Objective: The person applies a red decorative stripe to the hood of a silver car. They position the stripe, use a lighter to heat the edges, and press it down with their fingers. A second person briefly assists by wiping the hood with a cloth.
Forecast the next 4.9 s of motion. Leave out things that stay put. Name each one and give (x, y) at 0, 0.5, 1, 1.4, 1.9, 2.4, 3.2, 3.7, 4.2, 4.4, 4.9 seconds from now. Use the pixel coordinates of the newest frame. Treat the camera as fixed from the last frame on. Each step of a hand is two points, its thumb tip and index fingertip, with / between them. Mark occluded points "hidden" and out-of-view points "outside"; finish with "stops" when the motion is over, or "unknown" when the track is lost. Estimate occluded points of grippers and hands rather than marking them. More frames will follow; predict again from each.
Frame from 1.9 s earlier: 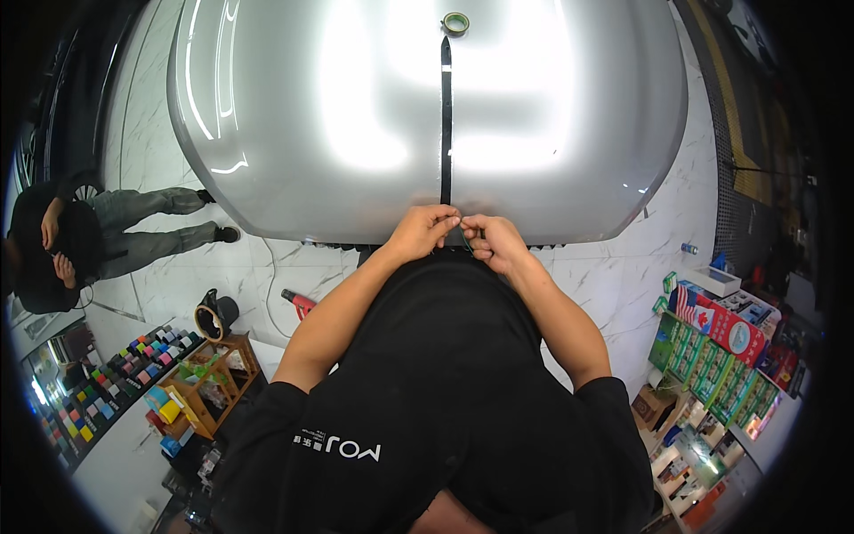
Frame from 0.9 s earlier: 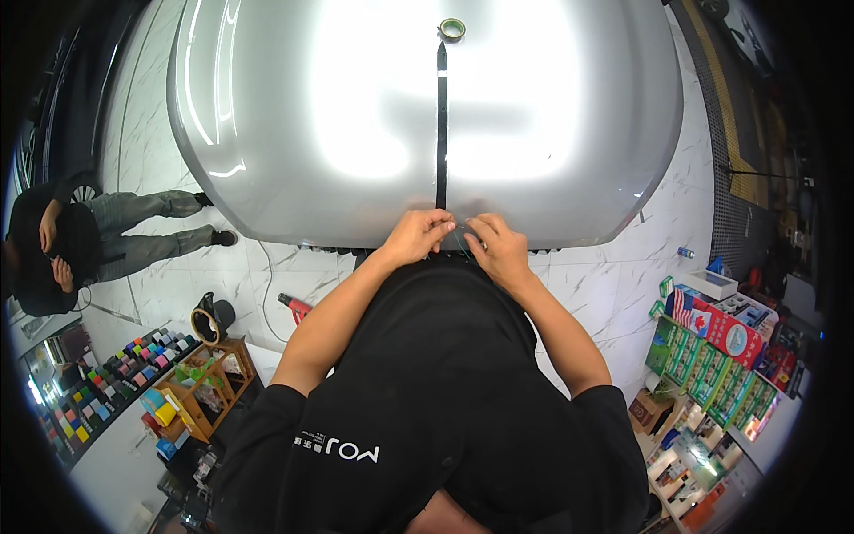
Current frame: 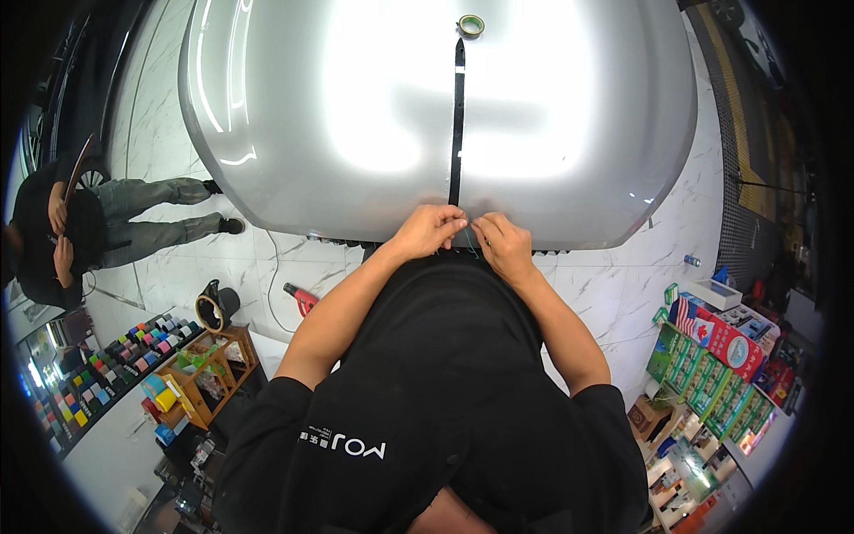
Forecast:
right hand: (476, 227)/(479, 221) (479, 228)/(482, 222) (474, 233)/(473, 240) (473, 221)/(462, 212) (474, 224)/(476, 230) (473, 227)/(470, 218) (476, 229)/(473, 222) (483, 230)/(484, 224) (476, 226)/(475, 227) (479, 226)/(479, 233) (475, 227)/(477, 223)

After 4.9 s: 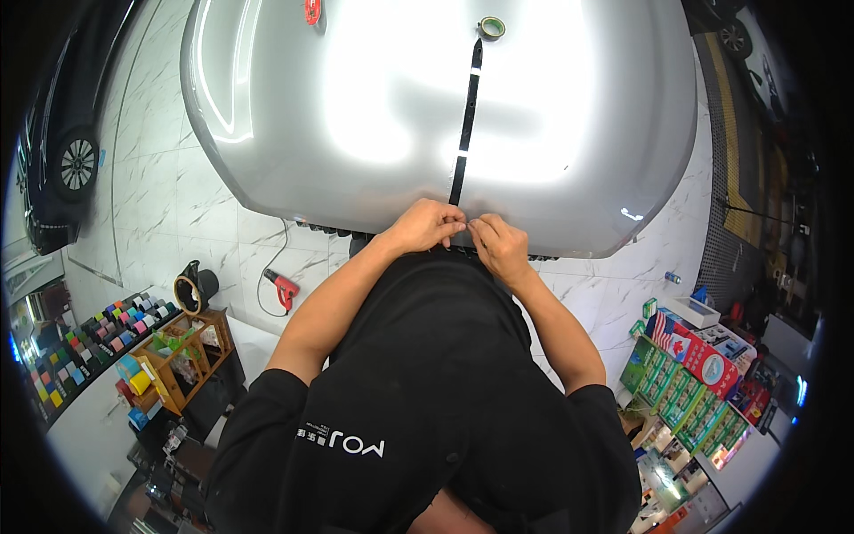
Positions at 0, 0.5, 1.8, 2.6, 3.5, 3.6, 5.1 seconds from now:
red curved trim strip: (314, 11) (314, 11) (314, 11) (314, 11) outside outside (406, 32)
black lighter: (496, 233) (499, 237) (485, 236) (532, 232) (563, 195) (562, 193) (514, 305)
left hand: (463, 225)/(461, 226) (464, 227)/(462, 228) (463, 227)/(464, 223) (379, 127)/(377, 111) (325, 20)/(310, 7) (329, 24)/(315, 12) (401, 121)/(392, 98)
right hand: (472, 227)/(475, 222) (478, 232)/(482, 224) (473, 228)/(476, 225) (518, 223)/(513, 224) (553, 184)/(563, 181) (553, 182)/(562, 179) (510, 294)/(509, 294)

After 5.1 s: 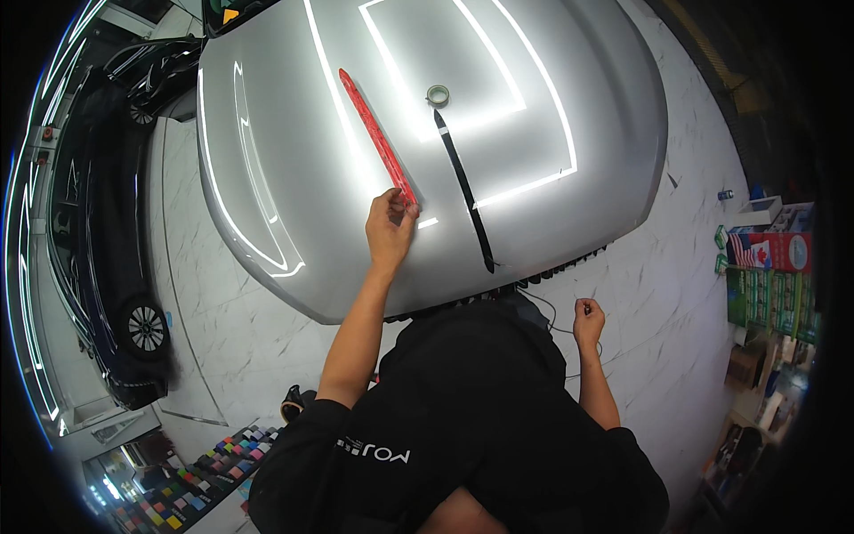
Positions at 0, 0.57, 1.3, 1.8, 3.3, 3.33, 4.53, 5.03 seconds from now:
red curved trim strip: (378, 136) (382, 144) (389, 152) (388, 149) (447, 160) (447, 160) (449, 167) (451, 172)
black lighter: (587, 308) (571, 282) (478, 243) (473, 219) (536, 270) (535, 271) (477, 281) (475, 275)
left hand: (413, 205)/(398, 191) (418, 208)/(404, 190) (421, 230)/(411, 218) (412, 193)/(420, 178) (466, 233)/(471, 220) (466, 233)/(471, 220) (475, 244)/(487, 237) (478, 242)/(487, 237)
right hand: (579, 300)/(579, 301) (558, 273)/(559, 272) (458, 242)/(461, 231) (450, 214)/(450, 204) (518, 265)/(515, 255) (519, 266)/(516, 257) (464, 268)/(464, 273) (467, 266)/(463, 271)

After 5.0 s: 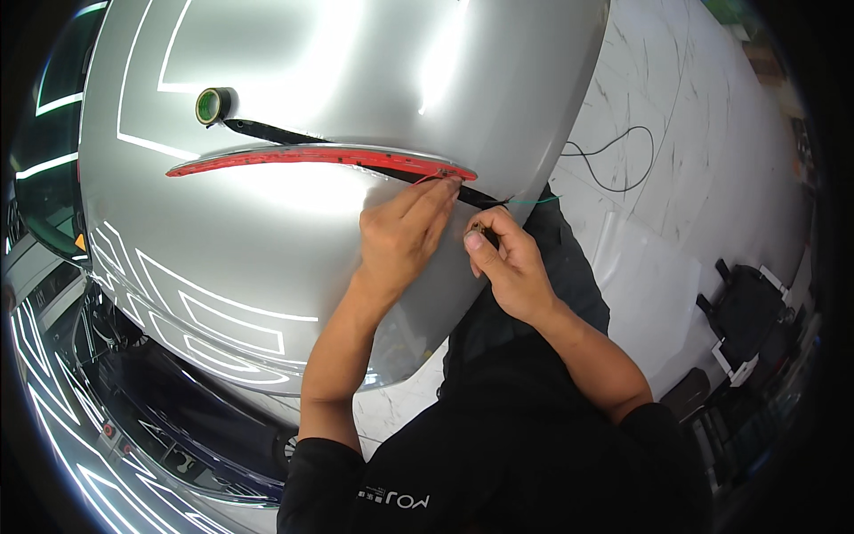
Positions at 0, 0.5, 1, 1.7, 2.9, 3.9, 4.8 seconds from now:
black lighter: (484, 236) (479, 218) (478, 214) (476, 216) (478, 212) (582, 234) (494, 242)
left hand: (446, 195)/(450, 181) (445, 196)/(446, 180) (445, 199)/(447, 180) (442, 200)/(446, 179) (449, 205)/(452, 184) (440, 194)/(439, 178) (418, 187)/(403, 183)
right hand: (463, 238)/(465, 243) (459, 214)/(461, 212) (460, 214)/(459, 213) (458, 213)/(458, 209) (466, 196)/(473, 190) (553, 221)/(564, 222) (461, 242)/(475, 231)

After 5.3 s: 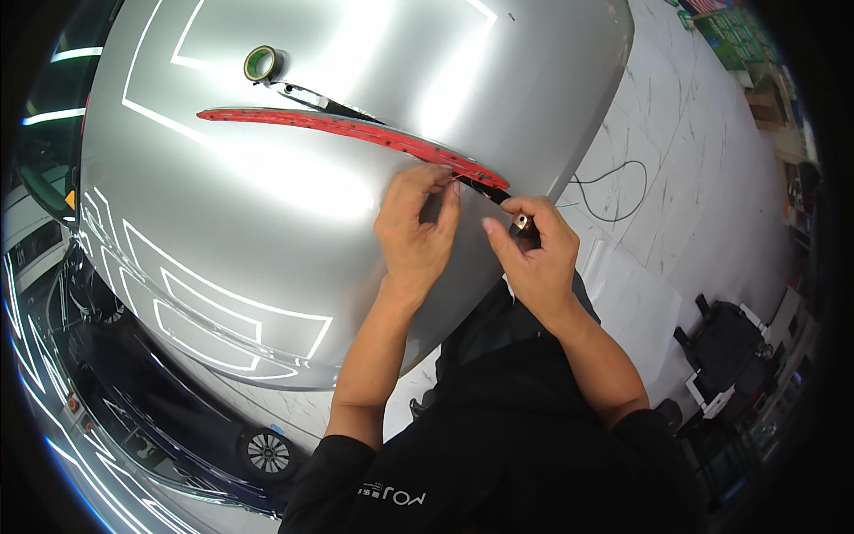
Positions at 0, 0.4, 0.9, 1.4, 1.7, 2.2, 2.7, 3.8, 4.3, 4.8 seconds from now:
red curved trim strip: (360, 129) (358, 128) (355, 128) (355, 128) (357, 128) (357, 128) (349, 127) (344, 129) stops
black lighter: (523, 228) (516, 206) (515, 204) (513, 209) (504, 223) (437, 250) (416, 238) (435, 215) (444, 220) (445, 221)
left hand: (454, 184)/(443, 168) (460, 185)/(454, 176) (467, 184)/(458, 172) (468, 181)/(437, 159) (446, 207)/(415, 182) (414, 249)/(412, 231) (374, 221)/(420, 225) (410, 192)/(446, 205) (418, 195)/(454, 209) (422, 197)/(457, 210)
right hand: (490, 220)/(504, 205) (489, 193)/(498, 180) (491, 191)/(499, 180) (481, 211)/(501, 182) (481, 236)/(492, 208) (463, 264)/(462, 236) (477, 184)/(472, 164) (462, 183)/(462, 171) (461, 185)/(461, 175) unknown

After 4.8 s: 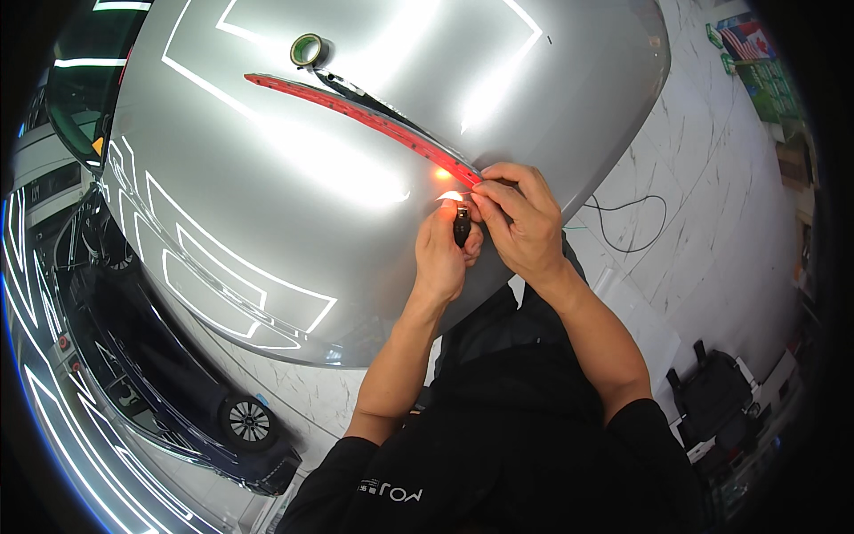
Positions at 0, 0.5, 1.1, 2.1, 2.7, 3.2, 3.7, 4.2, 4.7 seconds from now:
black lighter: (462, 226) (462, 224) (332, 196) (308, 179) stops
left hand: (444, 199)/(474, 217) (445, 199)/(474, 218) (342, 183)/(329, 173) (457, 197)/(457, 185) (450, 196)/(447, 194) (432, 184)/(423, 183) (482, 191)/(474, 180) (476, 187)/(471, 182) (477, 187)/(473, 188)

